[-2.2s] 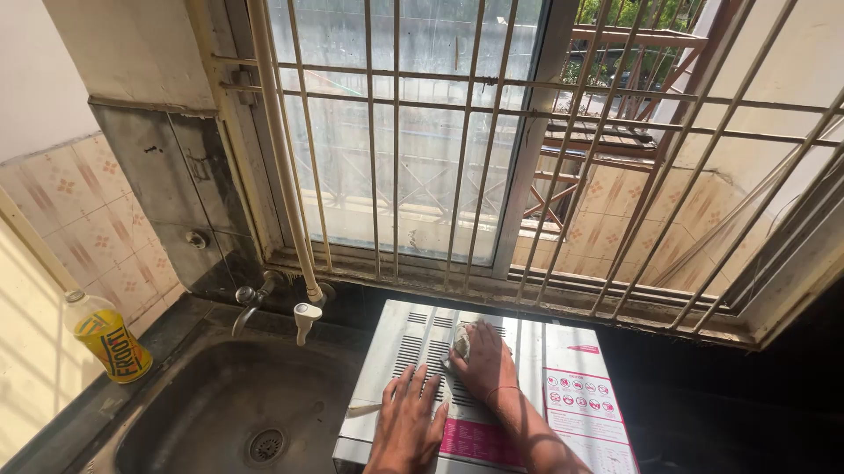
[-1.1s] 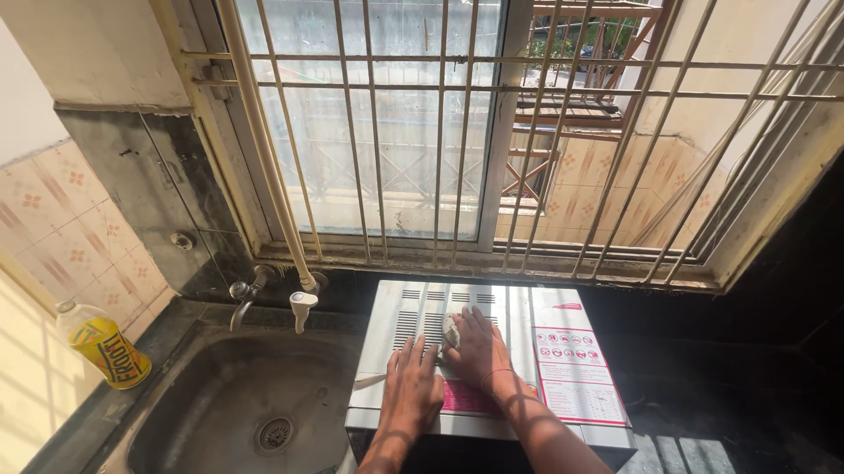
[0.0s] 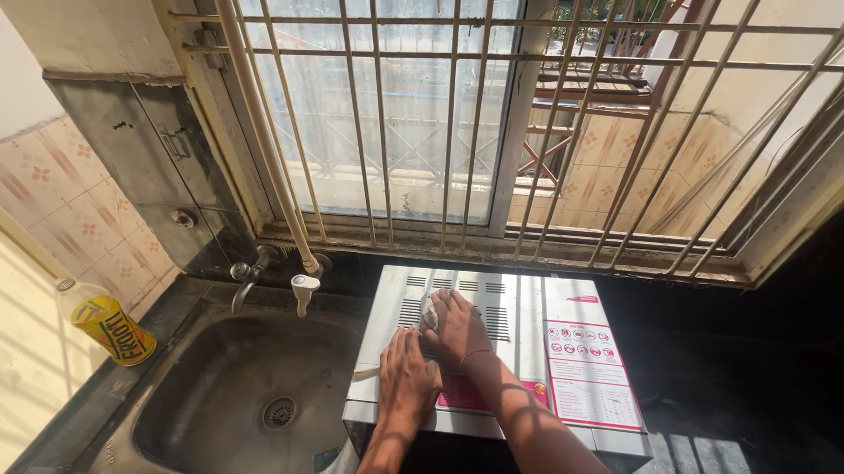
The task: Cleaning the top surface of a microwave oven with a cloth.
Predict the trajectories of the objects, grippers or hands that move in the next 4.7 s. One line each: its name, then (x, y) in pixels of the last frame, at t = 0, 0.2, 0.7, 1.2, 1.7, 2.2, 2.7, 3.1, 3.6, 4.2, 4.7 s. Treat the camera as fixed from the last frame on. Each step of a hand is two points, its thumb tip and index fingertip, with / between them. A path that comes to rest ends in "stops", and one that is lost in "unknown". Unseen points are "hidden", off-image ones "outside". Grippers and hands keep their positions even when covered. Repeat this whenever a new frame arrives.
crumpled grey-white cloth: (431, 315) (436, 331) (507, 359) (500, 311) (483, 280) (494, 314) (476, 375) (461, 362) (453, 302) (460, 277) (430, 330)
left hand: (428, 363)/(414, 334) (422, 359)/(415, 335) (431, 364)/(425, 343) (437, 361)/(425, 337) (439, 361)/(424, 334) (442, 355)/(429, 336) (442, 362)/(430, 334) (440, 361)/(429, 336) (433, 357)/(429, 334) (426, 346)/(406, 321) (406, 352)/(386, 330)
right hand: (426, 329)/(435, 293) (426, 343)/(440, 311) (494, 372)/(508, 333) (494, 320)/(508, 292) (475, 287)/(482, 273) (482, 325)/(496, 300) (465, 394)/(477, 359) (456, 374)/(468, 338) (450, 315)/(458, 286) (454, 286)/(463, 264) (422, 346)/(430, 313)

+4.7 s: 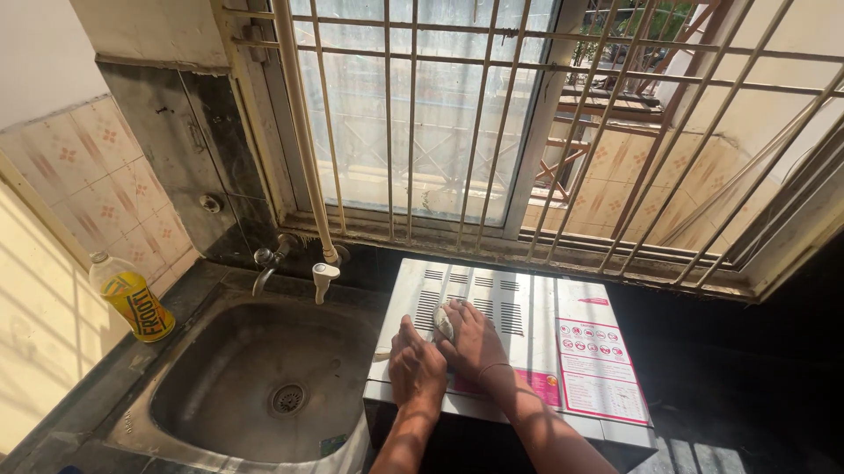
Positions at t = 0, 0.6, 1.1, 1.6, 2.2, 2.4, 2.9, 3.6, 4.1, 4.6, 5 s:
crumpled grey-white cloth: (446, 321) (430, 335) (421, 287) (490, 273) (572, 331) (560, 353) (468, 334) (525, 289) (587, 337) (567, 386) (507, 383)
left hand: (424, 339)/(406, 318) (419, 337)/(400, 314) (419, 341)/(407, 307) (419, 338)/(417, 321) (438, 341)/(431, 312) (446, 344)/(432, 315) (453, 339)/(432, 316) (449, 340)/(433, 320) (451, 340)/(434, 320) (454, 344)/(435, 321) (455, 347)/(436, 323)
right hand: (438, 336)/(446, 306) (424, 348)/(431, 316) (418, 297)/(428, 269) (485, 284)/(495, 261) (564, 346)/(580, 316) (555, 369)/(567, 335) (461, 349)/(472, 313) (518, 301)/(527, 274) (586, 352)/(598, 323) (557, 398)/(580, 368) (500, 393)/(520, 361)

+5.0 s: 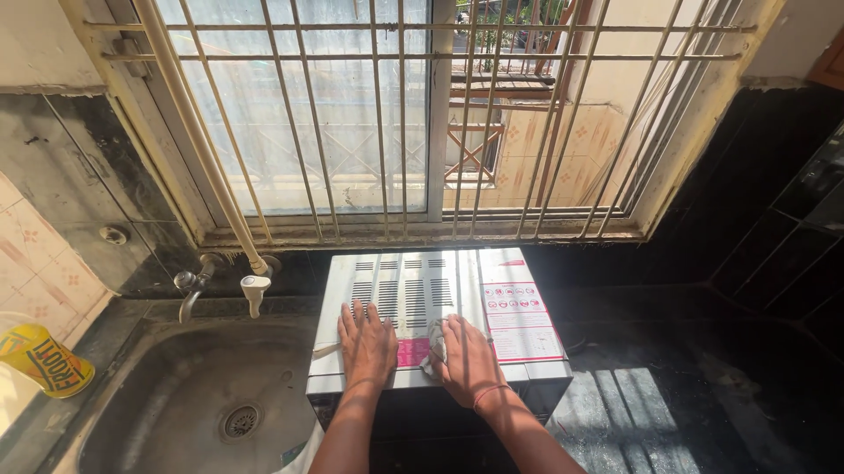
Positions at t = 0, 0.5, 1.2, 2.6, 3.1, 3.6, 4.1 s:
crumpled grey-white cloth: (439, 342) (409, 292) (464, 249) (464, 365) (452, 331) (351, 335) (475, 323)
left hand: (389, 323)/(368, 304) (391, 320)/(368, 302) (389, 316)/(366, 300) (469, 391)/(460, 324) (460, 339)/(462, 317) (377, 337)/(357, 320) (484, 332)/(473, 312)
right hand: (434, 353)/(448, 320) (405, 300)/(413, 277) (460, 257)/(467, 237) (467, 321)/(471, 305) (467, 316)/(465, 298) (478, 331)/(478, 305) (486, 332)/(480, 302)

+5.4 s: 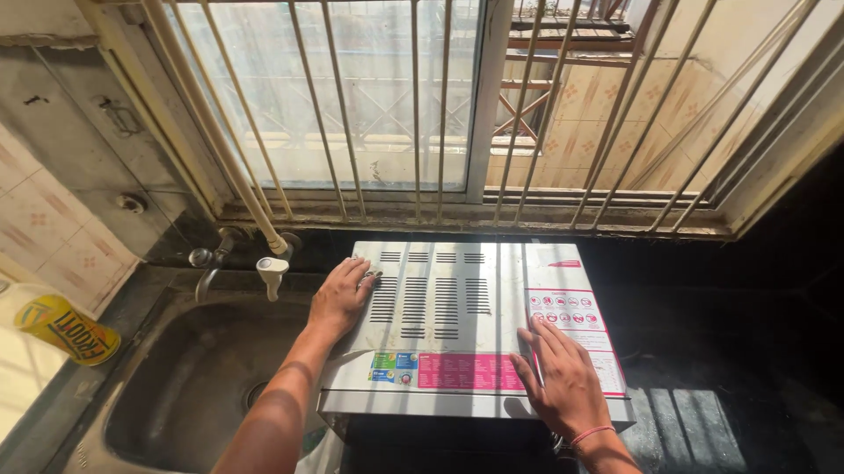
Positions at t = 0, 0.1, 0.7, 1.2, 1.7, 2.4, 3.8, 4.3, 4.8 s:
crumpled grey-white cloth: (367, 276) (367, 268) (546, 281) (481, 296) (430, 343) (438, 379) (409, 252) (483, 314) (489, 386)
left hand: (371, 278)/(368, 263) (373, 270)/(368, 255) (551, 287)/(549, 268) (482, 304)/(479, 280) (432, 352)/(425, 326) (447, 390)/(435, 356) (417, 259)/(409, 239) (488, 323)/(482, 298) (492, 403)/(486, 368)
right hand: (515, 355)/(525, 331) (511, 354)/(523, 332) (527, 351)/(532, 338) (530, 355)/(525, 335) (526, 362)/(524, 337) (534, 362)/(529, 336) (530, 356)/(525, 332) (526, 357)/(537, 318) (521, 356)/(530, 320)

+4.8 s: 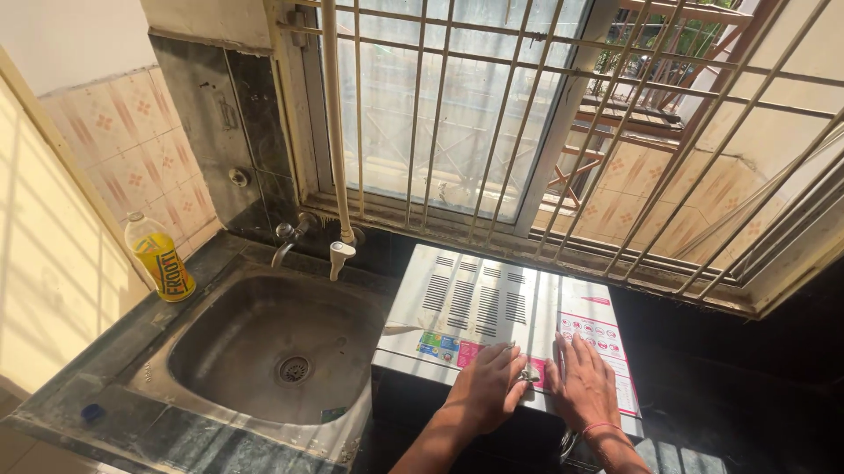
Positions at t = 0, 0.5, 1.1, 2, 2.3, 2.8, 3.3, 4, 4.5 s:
crumpled grey-white cloth: (524, 373) (439, 321) (444, 268) (574, 319) (540, 329) (442, 325) (516, 341) (563, 327) (556, 292)
left hand: (525, 386)/(522, 358) (443, 323)/(436, 305) (449, 274)/(440, 252) (578, 322)/(571, 298) (544, 336)/(538, 314) (449, 327)/(437, 302) (532, 347)/(500, 306) (518, 347)/(505, 308) (524, 357)/(504, 313)
right hand: (550, 362)/(562, 335) (548, 360)/(559, 338) (552, 356)/(563, 336) (553, 362)/(567, 344) (555, 360)/(566, 345) (553, 363)/(563, 346) (517, 384)/(544, 342) (556, 339)/(574, 316) (534, 294)/(555, 269)

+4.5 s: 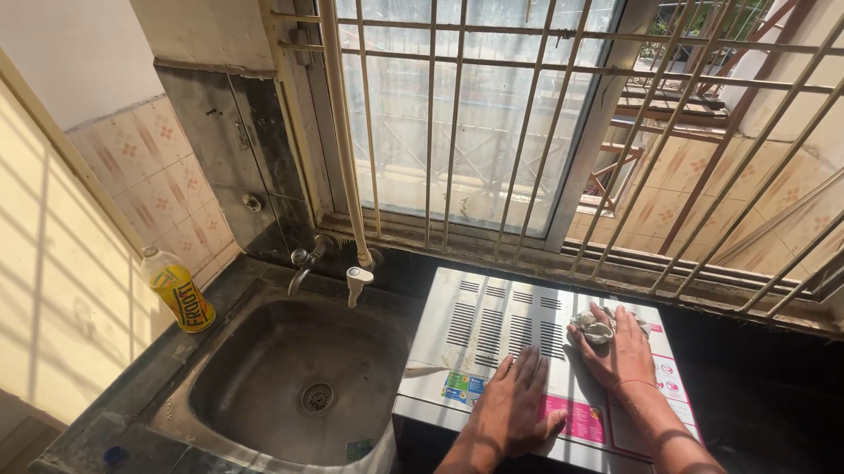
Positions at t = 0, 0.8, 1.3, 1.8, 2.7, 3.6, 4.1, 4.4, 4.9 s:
crumpled grey-white cloth: (597, 329) (603, 449) (651, 404) (628, 340) (540, 388) (657, 413) (611, 346) (563, 323) (524, 370)
left hand: (565, 414)/(539, 359) (525, 381)/(508, 345) (522, 376)/(507, 347) (517, 374)/(508, 351) (509, 380)/(508, 356) (514, 379)/(508, 359) (514, 374)/(509, 355) (513, 372)/(510, 354) (502, 368)/(511, 357)
right hand: (572, 331)/(595, 302) (581, 457)/(596, 433) (631, 412)/(651, 372) (611, 343)/(634, 316) (548, 402)/(545, 350) (638, 415)/(670, 385) (597, 347)/(620, 323) (551, 327)/(570, 300) (516, 377)/(528, 341)

